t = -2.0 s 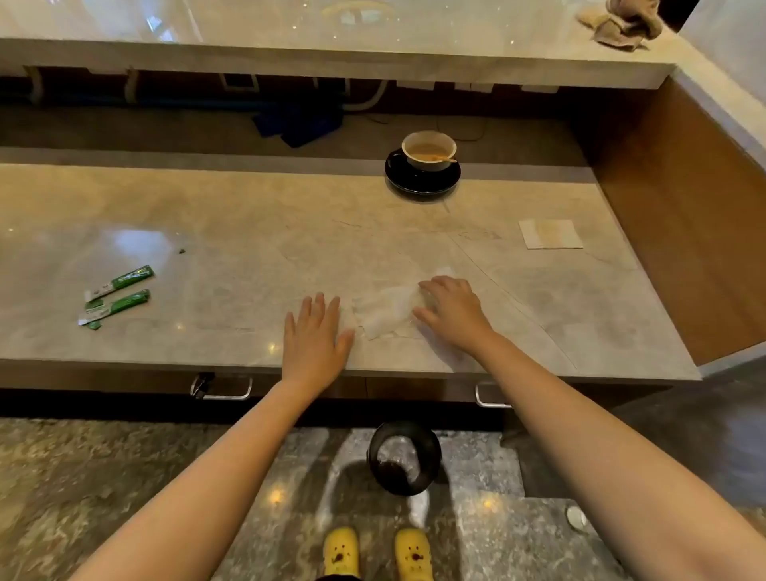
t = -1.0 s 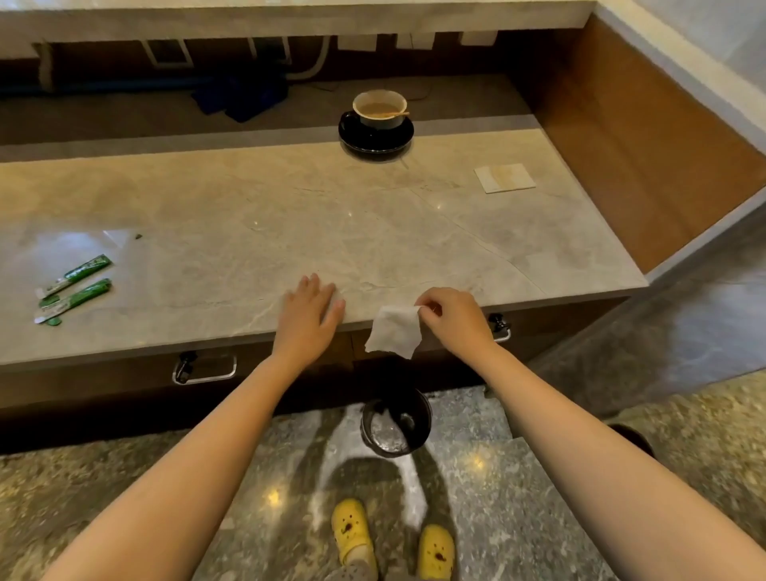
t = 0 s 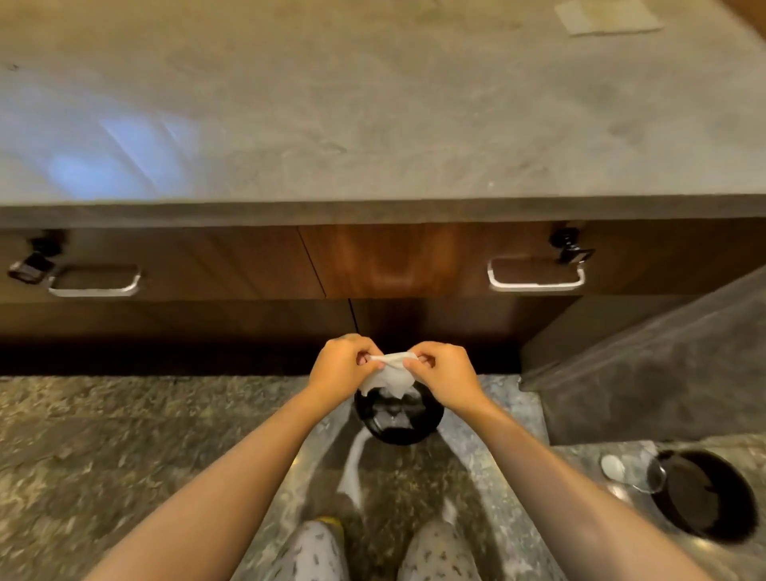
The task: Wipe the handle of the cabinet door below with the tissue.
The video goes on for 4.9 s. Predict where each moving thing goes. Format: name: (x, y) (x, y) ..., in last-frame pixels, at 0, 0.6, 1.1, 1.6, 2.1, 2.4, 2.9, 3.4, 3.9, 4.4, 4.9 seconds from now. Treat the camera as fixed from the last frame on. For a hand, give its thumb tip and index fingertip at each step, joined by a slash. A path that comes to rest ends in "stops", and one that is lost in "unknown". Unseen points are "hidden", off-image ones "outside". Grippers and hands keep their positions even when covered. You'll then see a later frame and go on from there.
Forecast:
white tissue: (391, 374) (384, 340) (375, 329) (369, 332) (349, 326) (330, 286) (318, 281) (321, 301) (333, 304) stops
left hand: (382, 363)/(382, 361) (376, 330)/(376, 327) (370, 319)/(372, 316) (366, 327)/(370, 312) (287, 278)/(274, 256) (287, 271)/(272, 253) stops
right hand: (405, 360)/(405, 365) (392, 325)/(390, 322) (378, 309)/(380, 314) (369, 316)/(364, 320) (361, 305)/(356, 308) (324, 265)/(320, 258) (320, 272)/(308, 258) (322, 300)/(316, 288) (329, 303)/(327, 298) (329, 296)/(327, 281) (328, 288)/(320, 280)

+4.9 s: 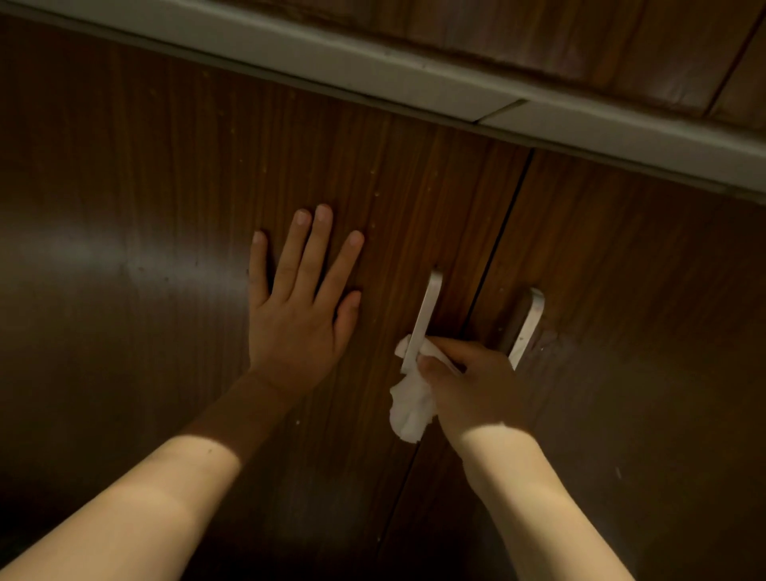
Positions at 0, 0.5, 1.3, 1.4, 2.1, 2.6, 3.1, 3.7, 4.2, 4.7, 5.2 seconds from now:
white tissue: (414, 391) (432, 331) (428, 422) (487, 393) (536, 304) (505, 379) (510, 403) (517, 342) (495, 393) (509, 413) (583, 311)
right hand: (424, 349)/(405, 332) (446, 290)/(432, 278) (424, 402)/(419, 367) (489, 373)/(491, 352) (526, 295)/(530, 279) (491, 368)/(492, 361) (487, 396)/(495, 398) (528, 351)/(529, 319) (502, 379)/(476, 380) (502, 373)/(480, 371) (598, 290)/(587, 268)

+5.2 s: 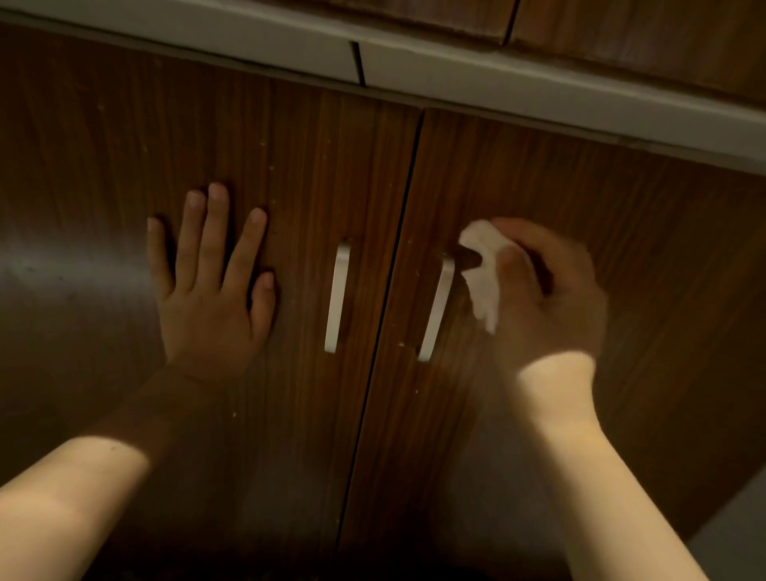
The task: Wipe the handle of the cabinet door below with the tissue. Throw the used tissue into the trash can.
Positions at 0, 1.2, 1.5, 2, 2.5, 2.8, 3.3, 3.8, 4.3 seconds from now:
white tissue: (485, 270) (416, 346) (425, 365) (442, 359) (395, 446) (419, 475) (490, 541) hidden hidden
left hand: (266, 261)/(247, 201) (264, 263)/(248, 203) (267, 265)/(248, 203) (263, 260)/(246, 200) (368, 398)/(368, 339) (415, 475)/(413, 461) (470, 537)/(475, 526) unknown
right hand: (497, 247)/(483, 226) (416, 367)/(401, 343) (424, 375)/(410, 366) (424, 377)/(409, 365) (410, 419)/(395, 376) (419, 444)/(409, 431) (520, 509)/(506, 525) unknown

